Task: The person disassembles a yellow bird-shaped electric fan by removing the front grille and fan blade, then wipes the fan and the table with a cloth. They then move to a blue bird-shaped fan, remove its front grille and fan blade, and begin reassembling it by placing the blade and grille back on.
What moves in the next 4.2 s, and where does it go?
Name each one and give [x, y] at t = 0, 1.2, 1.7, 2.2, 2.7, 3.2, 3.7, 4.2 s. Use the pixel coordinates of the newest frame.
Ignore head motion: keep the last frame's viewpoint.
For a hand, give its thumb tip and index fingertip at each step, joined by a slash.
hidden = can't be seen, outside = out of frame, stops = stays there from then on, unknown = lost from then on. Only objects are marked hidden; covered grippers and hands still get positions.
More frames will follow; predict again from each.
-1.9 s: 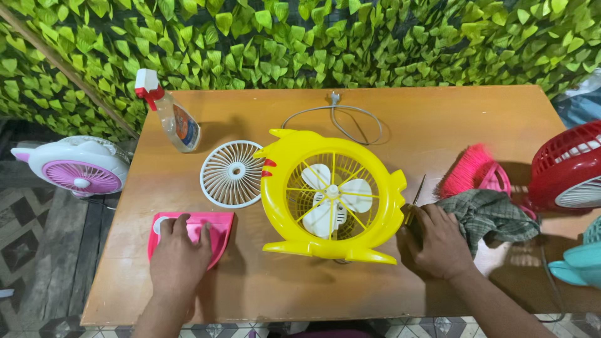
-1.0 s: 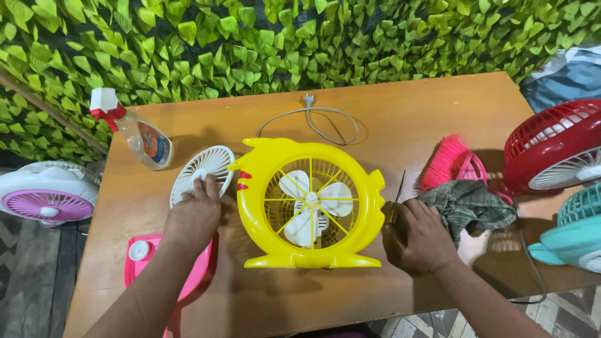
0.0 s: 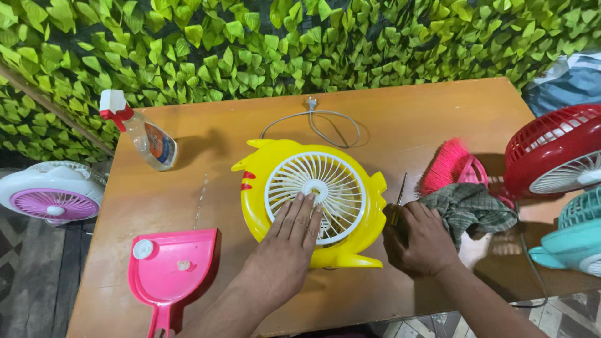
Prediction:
small translucent fastener: [184, 265] [184, 265] [184, 265] [184, 265] [184, 265] [184, 265] [172, 266] [262, 214]
left hand: [313, 260]/[316, 206] [326, 228]/[311, 182] [326, 227]/[312, 176] [326, 226]/[308, 182] [329, 225]/[312, 178] [170, 255]/[160, 243] [179, 274]/[169, 260] [276, 227]/[265, 205]

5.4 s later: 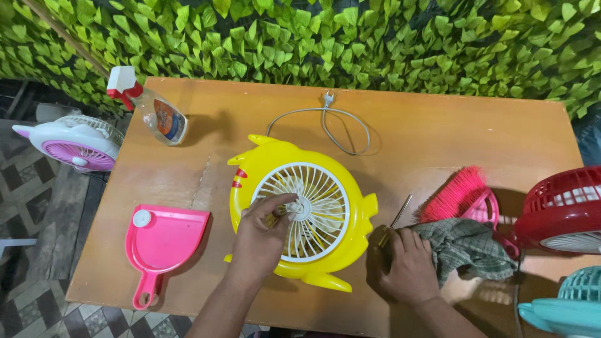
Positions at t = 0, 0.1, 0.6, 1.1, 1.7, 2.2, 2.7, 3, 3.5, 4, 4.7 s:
small translucent fastener: [292, 207] [293, 207] [296, 208] [298, 210] [302, 210] [291, 214] [287, 216] [285, 215] [284, 217] [286, 217] hidden
yellow-handled screwdriver: [391, 227] [391, 227] [391, 227] [391, 227] [393, 229] [430, 212] [346, 194] [316, 194] [308, 197] [304, 199] hidden
left hand: [293, 216]/[294, 198] [293, 217]/[294, 199] [294, 218]/[295, 200] [295, 219]/[295, 202] [298, 220]/[298, 202] [298, 223]/[297, 206] [298, 224]/[297, 209] [298, 226]/[297, 208] [298, 225]/[296, 207] [299, 225]/[298, 208] [299, 228]/[298, 213]
right hand: [376, 253]/[390, 229] [376, 253]/[389, 231] [375, 253]/[387, 229] [377, 255]/[389, 230] [391, 263]/[389, 233] [456, 203]/[451, 199] [363, 185]/[371, 176] [316, 197]/[329, 184] [305, 201]/[318, 188] [297, 203]/[311, 186] [289, 206]/[289, 183]

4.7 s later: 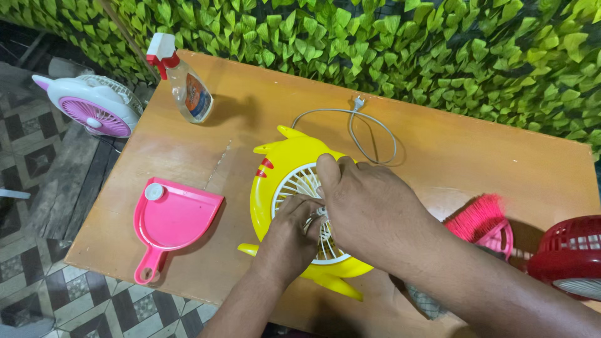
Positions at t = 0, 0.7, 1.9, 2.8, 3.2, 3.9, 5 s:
right hand: [328, 200]/[334, 177] [346, 211]/[345, 183] [342, 220]/[342, 189] [337, 216]/[336, 193] [350, 216]/[342, 191] [333, 222]/[348, 212] [437, 259]/[437, 263]

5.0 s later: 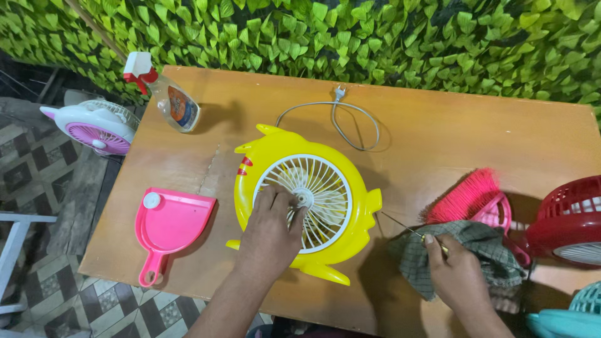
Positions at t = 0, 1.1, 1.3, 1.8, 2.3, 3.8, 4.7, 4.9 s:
white round hub cap: [152, 200] [149, 202] [155, 211] [295, 227] [300, 201] [298, 199] [306, 200] [304, 200]
yellow-handled screwdriver: [421, 237] [363, 258] stops
left hand: [304, 211]/[293, 202] [158, 217]/[141, 194] [158, 213]/[151, 207] [291, 227]/[295, 217] [265, 222]/[234, 202] [291, 236]/[252, 191] [305, 243]/[297, 194] [302, 242]/[296, 193]
right hand: [429, 238]/[432, 243] [384, 273]/[399, 252] [386, 267]/[404, 253] [308, 246]/[311, 210] [304, 216]/[309, 187] [294, 213]/[306, 188] [309, 217]/[312, 201] [310, 211]/[317, 193]

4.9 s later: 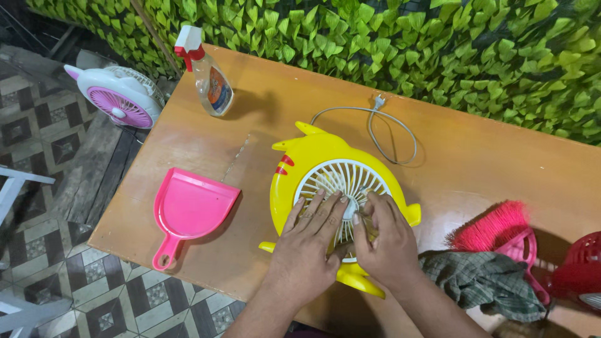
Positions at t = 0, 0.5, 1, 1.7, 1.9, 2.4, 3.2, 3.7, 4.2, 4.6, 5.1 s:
white round fan grille: [343, 209] [343, 209] [343, 209] [343, 209] [343, 209] [347, 224] [346, 227] [349, 230] [347, 228] [345, 226] [345, 223]
yellow bird-shaped fan: [340, 211] [340, 211] [340, 211] [340, 211] [340, 211] [345, 223] [344, 227] [346, 229] [344, 228] [343, 227] [342, 224]
white round hub cap: [348, 207] [349, 207] [348, 209] [346, 208] [348, 209] [346, 221] [345, 221] [346, 223] [347, 225] [343, 220] [343, 218]
left hand: [340, 250]/[345, 200] [345, 249]/[342, 198] [345, 251]/[339, 198] [335, 219]/[340, 194] [335, 217]/[332, 185] [304, 216]/[265, 186] [307, 223]/[266, 195] [311, 224]/[267, 196] [308, 225]/[264, 197] [305, 223]/[263, 201] [303, 222]/[262, 202]
right hand: [351, 220]/[362, 203] [347, 219]/[362, 201] [354, 220]/[364, 203] [354, 221]/[368, 211] [356, 226]/[369, 206] [366, 240]/[370, 231] [338, 234]/[368, 235] [336, 233]/[364, 231] [332, 226]/[360, 218] [329, 221]/[362, 227] [327, 218]/[357, 225]

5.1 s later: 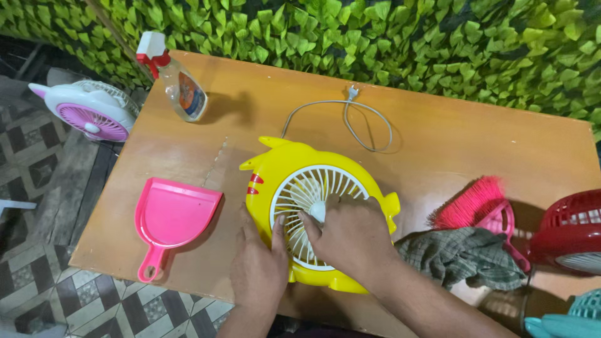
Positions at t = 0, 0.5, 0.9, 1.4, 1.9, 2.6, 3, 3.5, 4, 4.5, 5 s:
white round fan grille: [320, 216] [313, 214] [312, 226] [308, 215] [312, 217] [307, 207] [305, 217] [317, 216] [311, 214] [314, 218] [319, 215]
yellow bird-shaped fan: [317, 217] [310, 216] [308, 229] [295, 221] [296, 224] [295, 216] [293, 221] [305, 222] [299, 220] [302, 222] [309, 219]
white round hub cap: [319, 211] [313, 212] [312, 223] [311, 212] [317, 212] [311, 213] [306, 214] [319, 213] [314, 210] [317, 212] [321, 214]
gray-green checked cloth: [460, 257] [460, 257] [447, 268] [365, 266] [330, 242] [218, 207] [249, 271] [465, 275] [388, 184] [271, 154] [276, 249]
left hand: [281, 221]/[239, 206] [269, 220]/[241, 207] [249, 213]/[248, 214] [252, 219]/[253, 222] [257, 221]/[252, 218] [223, 226]/[256, 216] [222, 224]/[255, 223] [250, 223]/[255, 214] [250, 221]/[239, 201] [249, 227]/[240, 207] [237, 219]/[262, 218]
right hand: [303, 213]/[333, 217] [323, 215]/[353, 220] [425, 279]/[453, 265] [390, 265]/[409, 260] [348, 245]/[366, 233] [224, 217]/[227, 184] [248, 298]/[255, 264] [475, 290]/[506, 283] [394, 206]/[401, 204] [275, 164]/[276, 148] [279, 285]/[279, 255]

